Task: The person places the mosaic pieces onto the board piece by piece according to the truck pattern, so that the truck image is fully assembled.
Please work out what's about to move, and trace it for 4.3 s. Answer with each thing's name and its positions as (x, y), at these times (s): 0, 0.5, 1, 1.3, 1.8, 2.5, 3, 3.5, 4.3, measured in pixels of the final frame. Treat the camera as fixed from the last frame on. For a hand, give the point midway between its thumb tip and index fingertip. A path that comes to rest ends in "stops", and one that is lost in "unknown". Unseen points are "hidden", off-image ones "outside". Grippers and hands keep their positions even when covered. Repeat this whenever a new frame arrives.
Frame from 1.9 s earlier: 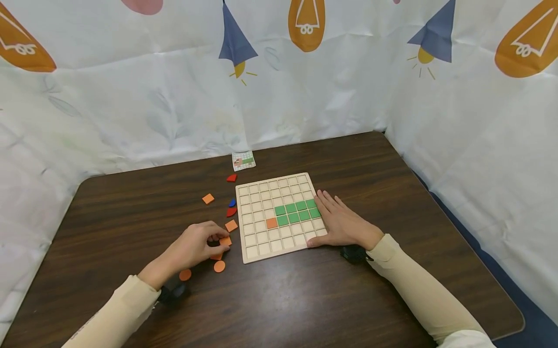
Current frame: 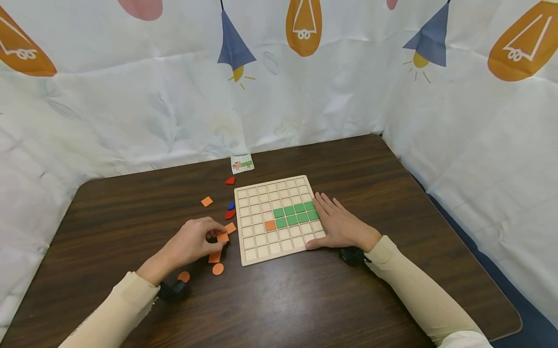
orange square tile: (223, 238) (229, 228) (240, 219) (245, 215) (255, 211) (265, 214) stops
left hand: (214, 240) (221, 231) (233, 222) (239, 218) (248, 214) (260, 215) (263, 215) (264, 216) (243, 213)

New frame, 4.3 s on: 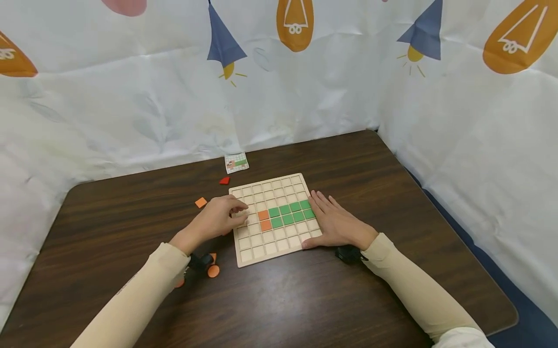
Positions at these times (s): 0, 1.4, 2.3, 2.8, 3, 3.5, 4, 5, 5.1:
orange square tile: hidden (225, 229) (223, 225) (229, 220) (234, 217) (243, 211) (253, 207) (261, 206) (261, 206)
left hand: (238, 214) (217, 231) (215, 226) (221, 221) (227, 219) (236, 213) (247, 208) (255, 205) (255, 205)

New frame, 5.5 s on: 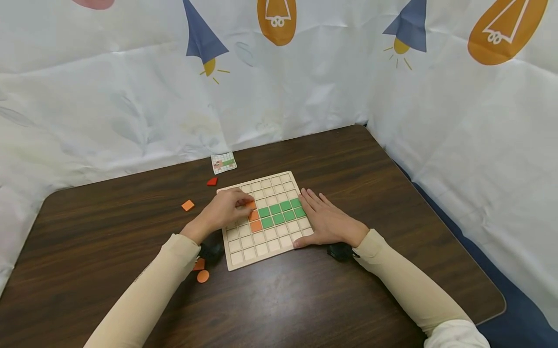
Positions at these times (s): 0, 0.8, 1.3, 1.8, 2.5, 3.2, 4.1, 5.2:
red quarter-circle tile: (213, 182) (213, 182) (213, 182) (212, 182) (213, 180) (211, 184) (211, 191) (231, 202)
left hand: (245, 206) (223, 197) (204, 187) (201, 182) (206, 181) (203, 185) (205, 190) (225, 203)

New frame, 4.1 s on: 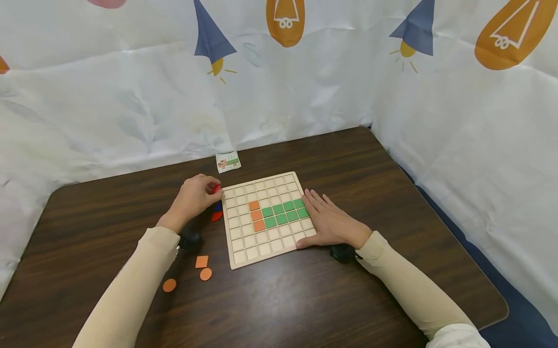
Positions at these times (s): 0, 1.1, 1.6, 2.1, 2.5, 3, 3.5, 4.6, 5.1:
red quarter-circle tile: (216, 189) (236, 201) (241, 205) stops
left hand: (210, 189) (230, 202) (236, 206) (238, 208) (239, 209) (236, 207) (220, 203) (208, 216) (206, 218)

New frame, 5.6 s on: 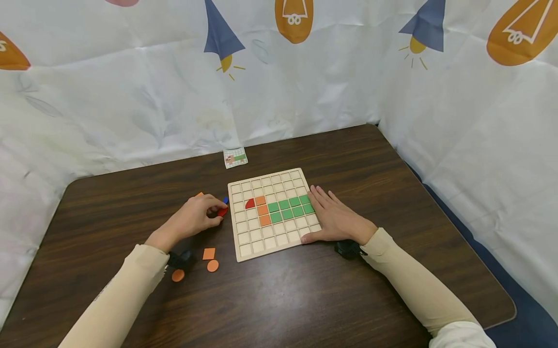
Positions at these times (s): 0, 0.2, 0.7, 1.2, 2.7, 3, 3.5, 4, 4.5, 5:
red quarter-circle tile: (222, 212) (222, 211) (222, 212) (222, 213) (223, 215) (224, 216) (225, 217) (226, 215) (231, 215) (237, 214)
left hand: (213, 215) (213, 214) (214, 214) (213, 213) (214, 216) (214, 218) (216, 219) (214, 219) (221, 219) (227, 219)

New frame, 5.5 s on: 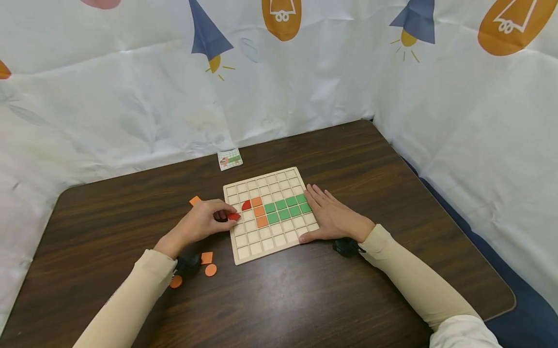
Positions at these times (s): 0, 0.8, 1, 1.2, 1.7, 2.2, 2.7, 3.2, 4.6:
left hand: (227, 221) (228, 221) (229, 221) (229, 222) (229, 222) (229, 222) (210, 217) (204, 212) (211, 203)

